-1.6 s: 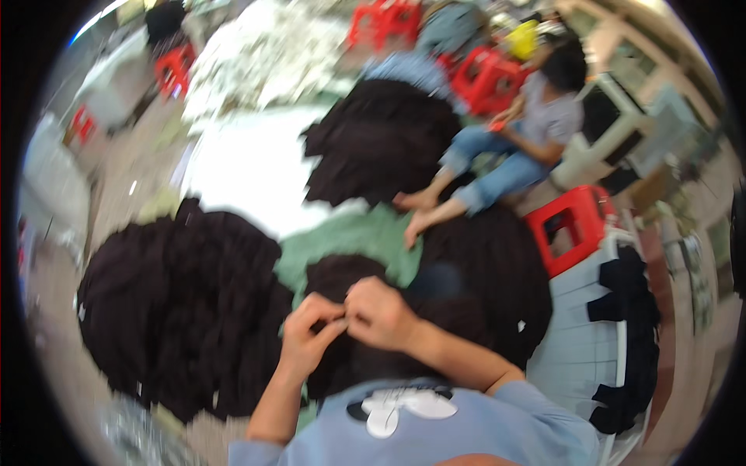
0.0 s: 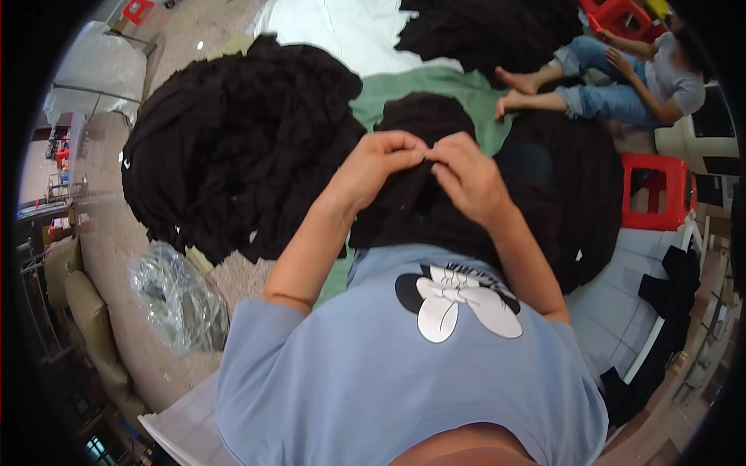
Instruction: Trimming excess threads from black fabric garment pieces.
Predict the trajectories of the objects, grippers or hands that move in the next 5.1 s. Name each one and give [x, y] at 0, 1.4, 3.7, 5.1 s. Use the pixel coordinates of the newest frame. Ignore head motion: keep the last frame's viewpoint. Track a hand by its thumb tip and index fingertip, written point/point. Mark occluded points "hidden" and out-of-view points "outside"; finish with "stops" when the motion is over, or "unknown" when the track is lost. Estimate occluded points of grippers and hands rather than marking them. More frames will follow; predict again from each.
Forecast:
left hand: [421, 154]/[427, 154] [430, 186]/[434, 172] [117, 43]/[113, 43] [399, 200]/[393, 206]
right hand: [438, 168]/[432, 155] [440, 184]/[446, 174] [454, 215]/[465, 168] [496, 237]/[495, 223]

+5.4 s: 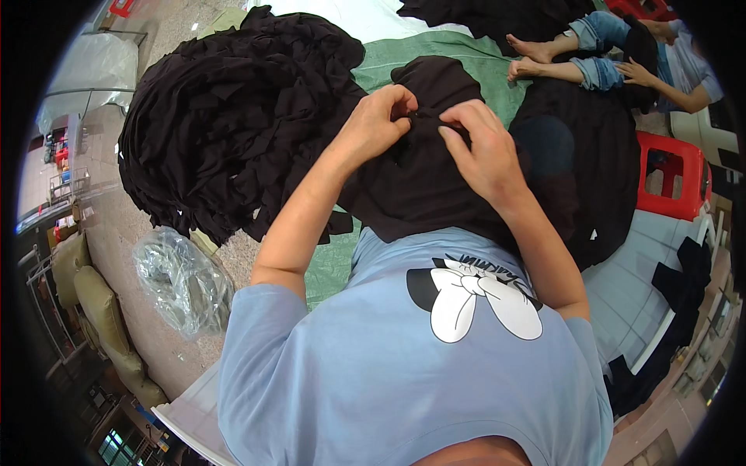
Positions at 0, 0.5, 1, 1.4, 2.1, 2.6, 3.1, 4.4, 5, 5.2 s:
left hand: [403, 120]/[407, 106] [398, 132]/[397, 114] [402, 124]/[410, 114] [405, 121]/[403, 122] [412, 103]/[417, 106] [410, 93]/[417, 98] [391, 86]/[401, 91] [426, 139]/[436, 120] [429, 140]/[430, 111] [429, 142]/[433, 112]
right hand: [446, 133]/[451, 122] [427, 140]/[429, 125] [434, 141]/[430, 125] [439, 135]/[438, 129] [450, 139]/[441, 117] [438, 130]/[443, 87] [441, 130]/[436, 101] [446, 161]/[444, 149] [449, 156]/[449, 150] [448, 156]/[450, 153]

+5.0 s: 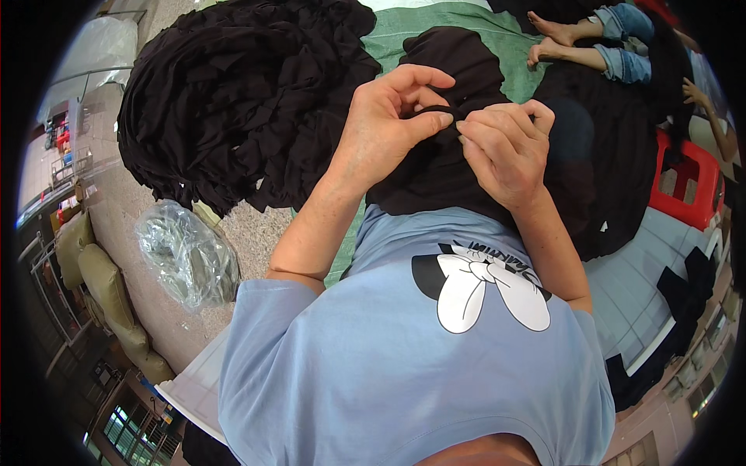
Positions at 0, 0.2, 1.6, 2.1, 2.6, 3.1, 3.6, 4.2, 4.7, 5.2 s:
black fabric garment: [441, 137] [442, 139] [454, 136] [462, 131] [457, 137] [453, 135] [454, 134] [461, 130] stops
left hand: [447, 117]/[449, 86] [446, 120]/[452, 87] [460, 139]/[461, 121] [468, 145]/[469, 131] [464, 136]/[464, 124] [452, 117]/[459, 113] [454, 116]/[461, 113] [462, 120]/[462, 115] [467, 133]/[469, 116] [465, 128]/[468, 109]
right hand: [467, 135]/[468, 130] [465, 135]/[469, 133] [472, 139]/[474, 127] [487, 145]/[490, 137] [478, 142]/[481, 126] [480, 139]/[482, 131] [478, 145]/[477, 135] [480, 132]/[481, 126] [477, 130]/[484, 118] [481, 130]/[490, 116]

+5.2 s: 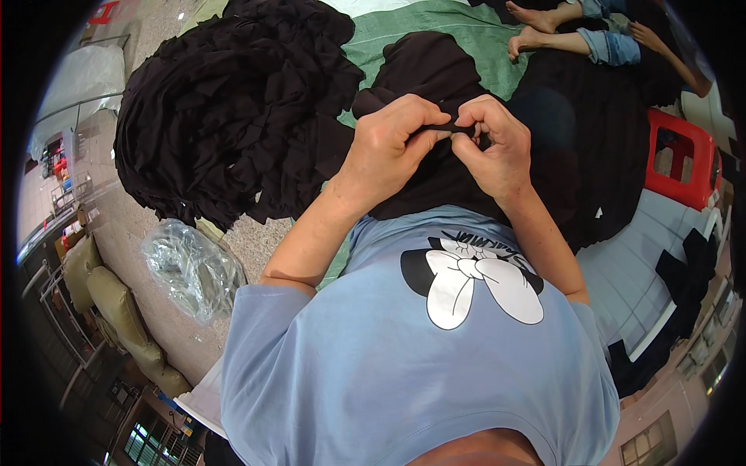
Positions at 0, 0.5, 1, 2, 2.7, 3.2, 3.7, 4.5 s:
black fabric garment: [441, 134] [444, 136] [420, 133] [418, 135] [418, 134] [419, 136] stops
left hand: [440, 135]/[441, 118] [435, 117]/[440, 108] [411, 96]/[412, 91] [398, 84]/[400, 84] [412, 110]/[416, 107] [419, 117]/[422, 117] [424, 131]/[423, 119] [424, 137]/[422, 123]
right hand: [458, 134]/[464, 121] [461, 129]/[463, 120] [453, 126]/[442, 117] [433, 122]/[427, 113] [434, 123]/[428, 110] [436, 131]/[438, 123] [437, 132]/[436, 132] [435, 132]/[437, 120]

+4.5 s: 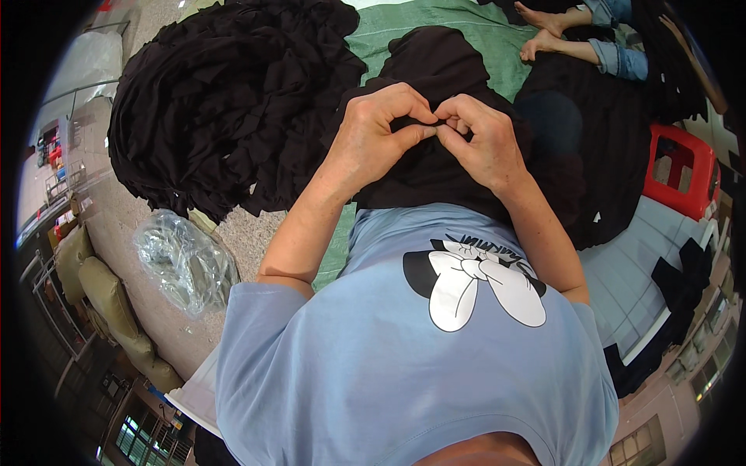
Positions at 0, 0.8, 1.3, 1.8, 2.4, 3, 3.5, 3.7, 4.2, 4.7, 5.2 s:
left hand: [430, 133]/[429, 119] [419, 104]/[428, 99] [423, 103]/[432, 103] [421, 101]/[428, 99] [430, 105]/[431, 101] [437, 116]/[443, 107] [432, 115]/[436, 110] [434, 127]/[437, 116] [436, 134]/[440, 118] [431, 119]/[434, 106] [433, 117]/[434, 108]
right hand: [441, 129]/[444, 116] [453, 122]/[452, 115] [454, 126]/[454, 114] [455, 139]/[458, 131] [450, 133]/[452, 122] [455, 139]/[457, 126] [452, 137]/[451, 123] [448, 138]/[450, 130] [452, 131]/[459, 115] [454, 131]/[459, 121] [458, 134]/[462, 122]

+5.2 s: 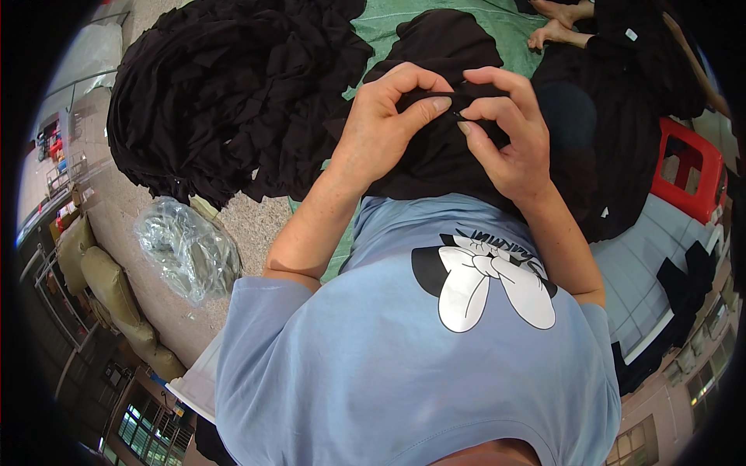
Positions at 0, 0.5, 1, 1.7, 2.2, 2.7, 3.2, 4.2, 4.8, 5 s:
left hand: [444, 101]/[446, 92] [444, 91]/[455, 88] [454, 99]/[454, 95] [457, 111]/[453, 94] [462, 110]/[470, 92] [431, 90]/[425, 78] [426, 83]/[423, 85] [438, 95]/[438, 87] [441, 116]/[443, 106] [450, 121]/[451, 105]
right hand: [470, 120]/[476, 108] [467, 130]/[465, 118] [472, 124]/[473, 111] [475, 110]/[477, 102] [478, 114]/[489, 104] [501, 99]/[491, 85] [461, 125]/[463, 113] [466, 119]/[464, 108] [466, 125]/[463, 118] [468, 119]/[468, 115]

